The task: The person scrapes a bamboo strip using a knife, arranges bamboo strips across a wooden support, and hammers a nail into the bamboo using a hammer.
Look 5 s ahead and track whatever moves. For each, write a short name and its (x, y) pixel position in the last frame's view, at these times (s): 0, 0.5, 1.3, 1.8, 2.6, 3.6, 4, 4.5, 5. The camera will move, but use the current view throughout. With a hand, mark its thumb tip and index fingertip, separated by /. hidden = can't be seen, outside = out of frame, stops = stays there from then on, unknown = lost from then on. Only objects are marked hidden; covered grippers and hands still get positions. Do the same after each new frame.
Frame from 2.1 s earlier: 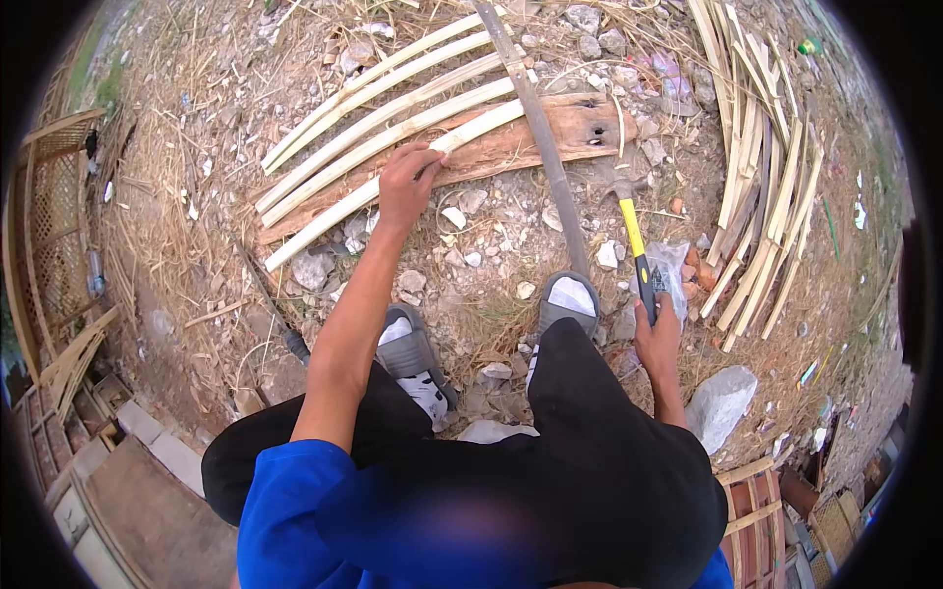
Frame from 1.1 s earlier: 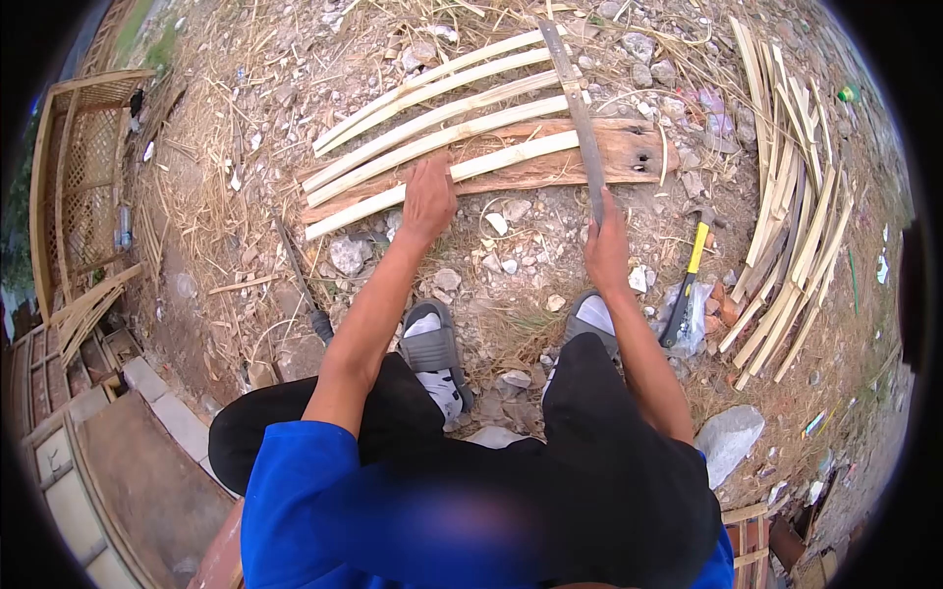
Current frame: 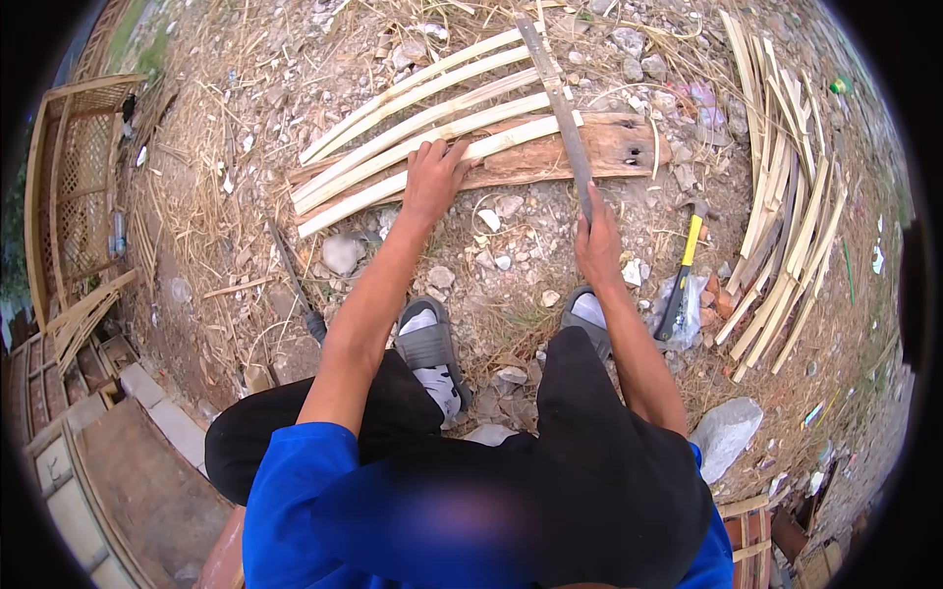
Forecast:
left hand: (471, 163)/(466, 141) (476, 161)/(470, 141) (479, 163)/(464, 142) (471, 177)/(456, 171) (487, 159)/(481, 137) (483, 161)/(481, 137) (483, 159)/(481, 137) (505, 130)/(501, 131) (565, 116)/(557, 116)
right hand: (585, 217)/(594, 182) (583, 216)/(594, 183) (584, 227)/(593, 183) (584, 230)/(590, 186) (585, 229)/(593, 186) (585, 230)/(593, 187) (585, 230)/(593, 187) (616, 239)/(642, 202) (681, 261)/(706, 247)

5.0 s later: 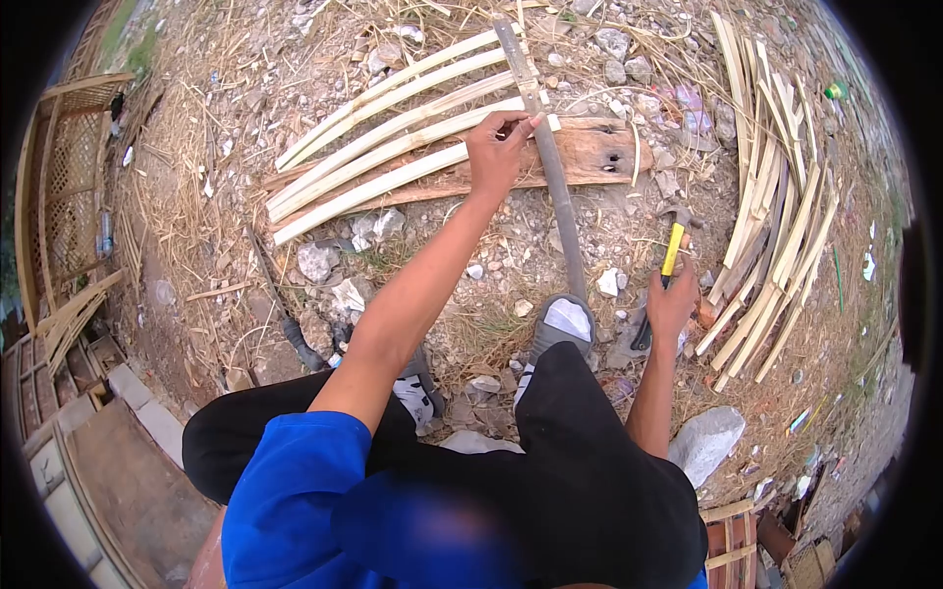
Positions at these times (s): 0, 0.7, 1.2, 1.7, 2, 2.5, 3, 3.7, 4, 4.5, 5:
claw hammer with yellow and black handle: (669, 265) (669, 264) (687, 256) (619, 189) (596, 175) (579, 169) (582, 167) (586, 145) (582, 170) (576, 165) (568, 173)
right hand: (660, 272)/(687, 256) (660, 270)/(676, 255) (678, 258)/(694, 240) (615, 201)/(614, 186) (593, 185)/(597, 169) (577, 179)/(579, 156) (578, 177)/(582, 153) (579, 151)/(585, 133) (581, 180)/(584, 159) (573, 177)/(576, 154) (570, 183)/(574, 158)

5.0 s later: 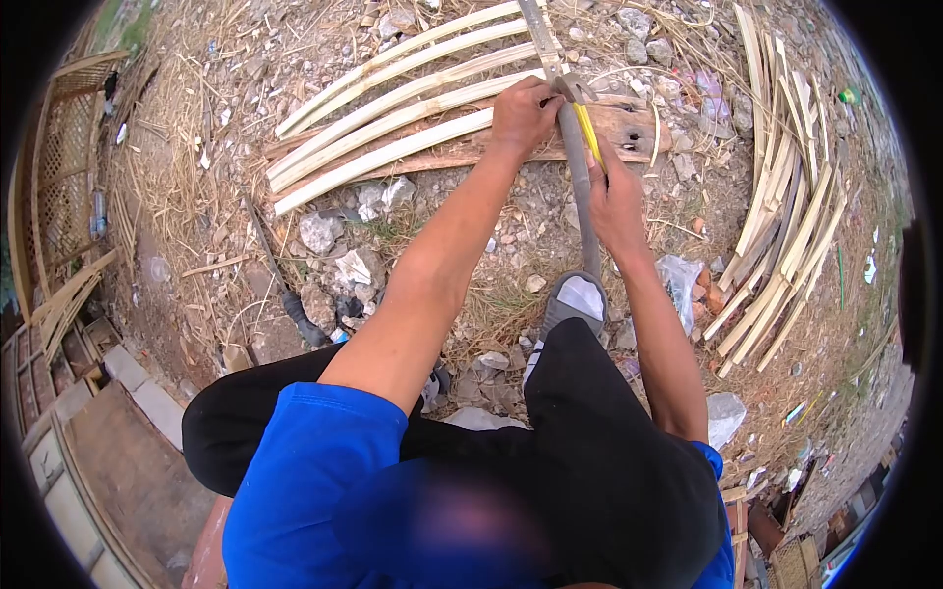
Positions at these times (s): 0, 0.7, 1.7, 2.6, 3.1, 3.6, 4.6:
claw hammer with yellow and black handle: (594, 149) (597, 149) (596, 150) (610, 158) (597, 153) (621, 182) (606, 148)
left hand: (564, 98)/(561, 95) (567, 99)/(561, 94) (566, 100)/(559, 95) (563, 99)/(559, 94) (566, 100)/(561, 95) (570, 111)/(564, 81) (511, 99)/(509, 66)
right hand: (596, 158)/(599, 134) (598, 158)/(604, 138) (596, 162)/(603, 139) (601, 164)/(608, 140) (598, 164)/(605, 142) (616, 191)/(621, 177) (603, 160)/(608, 138)

